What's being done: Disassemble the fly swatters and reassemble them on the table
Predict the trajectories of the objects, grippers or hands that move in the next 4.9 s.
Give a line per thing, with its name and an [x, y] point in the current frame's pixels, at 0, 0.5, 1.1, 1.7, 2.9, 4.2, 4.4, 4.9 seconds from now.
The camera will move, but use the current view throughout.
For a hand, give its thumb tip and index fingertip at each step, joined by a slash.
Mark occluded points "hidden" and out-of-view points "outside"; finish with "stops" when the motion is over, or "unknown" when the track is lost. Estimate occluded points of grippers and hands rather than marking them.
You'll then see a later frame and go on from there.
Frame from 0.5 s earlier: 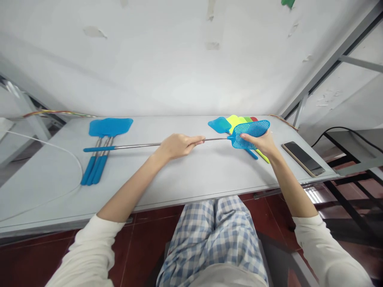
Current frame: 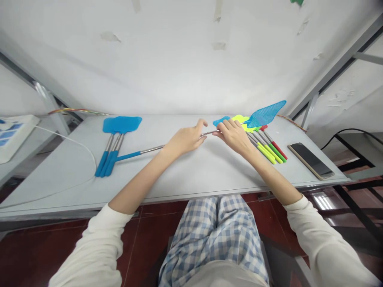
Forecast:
blue telescopic fly swatter: [202, 135] [221, 133] [218, 121] [221, 133] [201, 143] [207, 122] [207, 125] [215, 122]
left hand: [204, 137]/[203, 127] [188, 143]/[180, 145] [175, 127]/[173, 127] [188, 138]/[190, 136] [197, 144]/[198, 143] [181, 128]/[178, 135] [186, 130]/[183, 131] [163, 123]/[154, 130]
right hand: [214, 133]/[217, 130] [255, 128]/[255, 133] [250, 119]/[249, 120] [230, 132]/[228, 135] [222, 129]/[228, 128] [237, 116]/[235, 117] [219, 125]/[219, 124] [250, 114]/[253, 125]

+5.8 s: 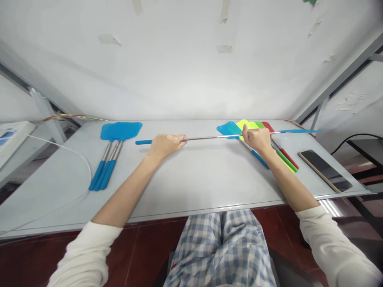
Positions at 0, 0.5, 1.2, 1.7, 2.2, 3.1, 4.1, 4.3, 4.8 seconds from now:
blue telescopic fly swatter: [227, 136] [228, 147] [197, 134] [202, 144] [205, 149] [229, 190] [244, 153] [246, 153] [244, 156]
blue telescopic fly swatter: [244, 144] [244, 144] [244, 144] [244, 144] [244, 144] [244, 144] [251, 152] stops
left hand: [181, 140]/[179, 141] [198, 149]/[195, 150] [170, 134]/[166, 138] [186, 146]/[185, 146] [198, 149]/[196, 155] [219, 157]/[205, 165] [237, 141]/[235, 144] [237, 141]/[235, 149] [124, 152]/[117, 146]
right hand: [244, 127]/[250, 140] [220, 139]/[228, 150] [247, 132]/[242, 131] [237, 140]/[231, 142] [223, 148]/[212, 144] [246, 113]/[240, 114] [246, 151]/[246, 146] [239, 149]/[243, 145] [238, 150]/[237, 144]

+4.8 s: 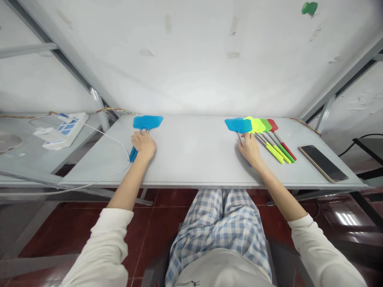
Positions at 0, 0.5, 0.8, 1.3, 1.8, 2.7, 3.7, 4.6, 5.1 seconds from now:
blue telescopic fly swatter: [144, 137] [206, 159] [220, 178] [207, 160] [216, 132] [241, 131] [243, 137] [231, 138] [206, 135]
left hand: [150, 137]/[144, 132] [195, 145]/[195, 143] [211, 156]/[211, 158] [199, 161]/[197, 162] [214, 135]/[213, 133] [213, 135]/[206, 137] [212, 142]/[210, 142] [207, 143]/[204, 145] [190, 141]/[190, 143]
right hand: [241, 142]/[241, 137] [216, 148]/[212, 139] [213, 150]/[210, 146] [227, 138]/[222, 138] [221, 134]/[223, 135] [226, 127]/[234, 133] [225, 134]/[233, 141] [215, 137]/[221, 141] [242, 129]/[243, 128]

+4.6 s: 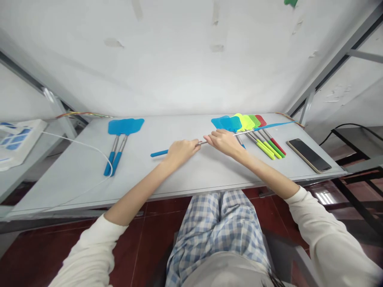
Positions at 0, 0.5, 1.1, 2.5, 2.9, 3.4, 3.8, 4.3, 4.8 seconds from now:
blue telescopic fly swatter: [221, 139] [195, 138] [198, 140] [213, 133] [205, 135] [213, 139] [218, 141] [203, 140] [202, 146]
left hand: [197, 146]/[194, 147] [178, 145]/[178, 148] [204, 141]/[196, 149] [179, 142]/[175, 144] [149, 139]/[143, 144] [175, 145]/[173, 143] [205, 146]/[201, 146] [194, 144]/[191, 145] [199, 149]/[197, 152]
right hand: [205, 139]/[212, 142] [233, 129]/[233, 127] [222, 130]/[226, 113] [236, 126]/[240, 133] [254, 124]/[259, 133] [239, 130]/[246, 140] [211, 139]/[218, 144] [229, 133]/[230, 126] [222, 140]/[223, 131]

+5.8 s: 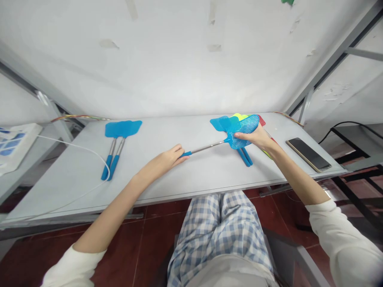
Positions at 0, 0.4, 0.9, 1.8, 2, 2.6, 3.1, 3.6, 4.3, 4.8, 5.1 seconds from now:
blue telescopic fly swatter: [209, 147] [212, 144] [220, 139] [228, 137] stops
blue telescopic fly swatter: [120, 147] [120, 147] [120, 147] [120, 148] [138, 146] [206, 138] [211, 137] [220, 140] [222, 139] [226, 146] [207, 141]
left hand: [189, 158]/[184, 160] [194, 154]/[188, 162] [219, 143]/[222, 152] [141, 146]/[129, 139] unknown
right hand: [233, 137]/[233, 126] [243, 119]/[236, 121] [232, 140]/[235, 133] [220, 141]/[218, 137] [216, 137]/[212, 136] [219, 138]/[218, 138] [240, 134]/[237, 134] [249, 138]/[255, 136] [254, 131]/[253, 136] [224, 145]/[227, 142] [251, 124]/[253, 109]

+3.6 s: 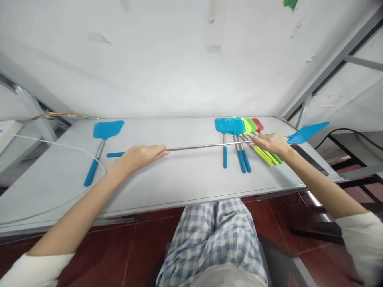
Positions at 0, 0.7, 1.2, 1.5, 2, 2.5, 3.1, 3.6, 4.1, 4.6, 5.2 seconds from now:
blue telescopic fly swatter: [217, 145] [219, 144] [223, 154] [203, 149] [200, 161] [205, 143] [214, 132] [216, 140] [220, 150] [204, 149] [195, 138]
left hand: [171, 150]/[161, 155] [170, 156]/[166, 156] [204, 156]/[197, 154] [183, 153]/[178, 152] [199, 160]/[195, 161] [207, 140]/[206, 141] [191, 139]/[194, 137] [177, 144]/[167, 149] [204, 152]/[196, 151] [195, 152]/[185, 152] [197, 142]/[195, 142]
right hand: [247, 142]/[254, 140] [252, 136]/[252, 140] [221, 150]/[224, 147] [250, 129]/[252, 113] [223, 139]/[222, 135] [224, 135]/[222, 135] [235, 130]/[232, 131] [243, 133]/[243, 135] [207, 147]/[214, 147] [236, 121]/[237, 123] [239, 116]/[236, 116]

